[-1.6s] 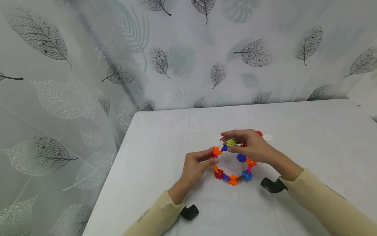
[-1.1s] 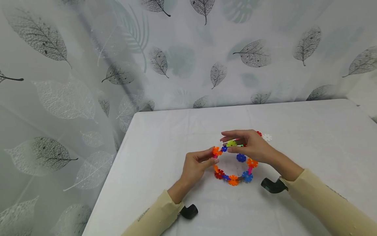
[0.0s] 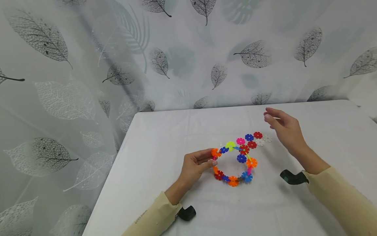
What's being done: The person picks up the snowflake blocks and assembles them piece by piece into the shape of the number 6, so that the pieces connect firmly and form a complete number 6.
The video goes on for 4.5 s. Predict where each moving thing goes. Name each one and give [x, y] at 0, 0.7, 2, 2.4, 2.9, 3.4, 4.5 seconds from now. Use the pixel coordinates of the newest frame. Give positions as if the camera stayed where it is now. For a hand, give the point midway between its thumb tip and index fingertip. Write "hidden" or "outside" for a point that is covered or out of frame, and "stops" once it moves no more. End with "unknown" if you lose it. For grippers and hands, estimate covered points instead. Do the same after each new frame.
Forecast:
white snowflake block: [260, 141] [260, 141] [248, 135] [233, 136] [227, 137] [226, 139] [224, 142]
right hand: [268, 112] [266, 134] [251, 134] [237, 135] [230, 135] [229, 138] [228, 142]

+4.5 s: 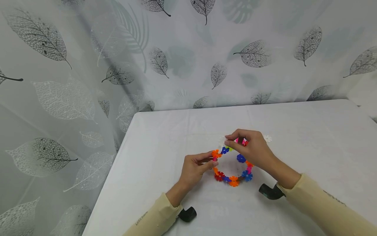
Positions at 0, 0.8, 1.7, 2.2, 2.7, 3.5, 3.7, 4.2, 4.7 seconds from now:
left hand: [218, 158] [219, 159] [222, 153] stops
right hand: [228, 142] [226, 144] [225, 143] [226, 139] [252, 111] [269, 112] [262, 123] [260, 135] [254, 131]

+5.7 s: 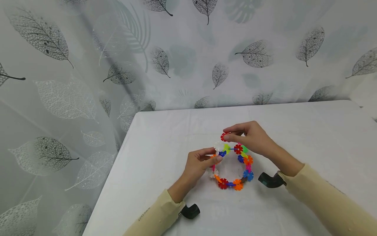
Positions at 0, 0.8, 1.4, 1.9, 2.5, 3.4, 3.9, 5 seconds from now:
red snowflake block: [224, 137] [224, 139] [223, 139] [220, 140] [220, 140] [220, 140] [218, 141] [215, 142]
right hand: [226, 136] [225, 138] [223, 139] [221, 140] [221, 139] [240, 118] [259, 118] [252, 138]

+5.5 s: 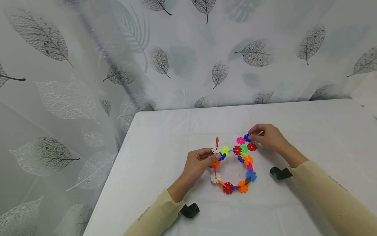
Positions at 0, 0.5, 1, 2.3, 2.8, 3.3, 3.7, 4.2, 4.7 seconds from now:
multicolored snowflake block ring: [233, 169] [232, 169] [233, 170] [232, 173] [233, 175] [234, 177] [233, 179] stops
white snowflake block: [216, 150] [216, 149] [217, 150] [217, 150] [218, 152] [217, 155] [217, 157] stops
red snowflake block: [217, 142] [217, 141] [217, 143] [219, 143] [220, 145] [218, 148] [217, 149] [217, 151] [216, 153]
blue snowflake block: [248, 138] [235, 132] [224, 133] [222, 134] [221, 136] [219, 140] [218, 142] [217, 143] [216, 145]
right hand: [251, 136] [239, 131] [228, 131] [226, 132] [224, 134] [222, 138] [220, 140] [221, 143] [219, 145]

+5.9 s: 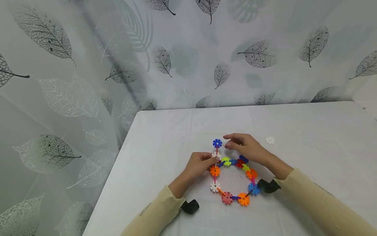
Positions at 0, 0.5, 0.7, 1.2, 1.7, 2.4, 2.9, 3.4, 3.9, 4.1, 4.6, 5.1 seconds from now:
left hand: [221, 159] [221, 159] [221, 159] [220, 159] [218, 158] [214, 159] [214, 173] [218, 175] stops
right hand: [227, 142] [230, 157] [228, 161] [225, 164] stops

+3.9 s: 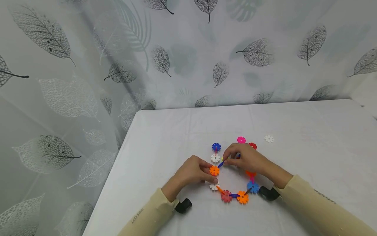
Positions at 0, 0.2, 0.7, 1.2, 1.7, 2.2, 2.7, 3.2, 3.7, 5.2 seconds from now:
left hand: [216, 175] [216, 174] [217, 174] [218, 173] [219, 174] [217, 174] [215, 156] [218, 158] [219, 159] [217, 152]
right hand: [226, 163] [226, 163] [225, 163] [225, 163] [225, 164] [231, 144] [250, 122] [260, 117] [259, 128] [245, 141]

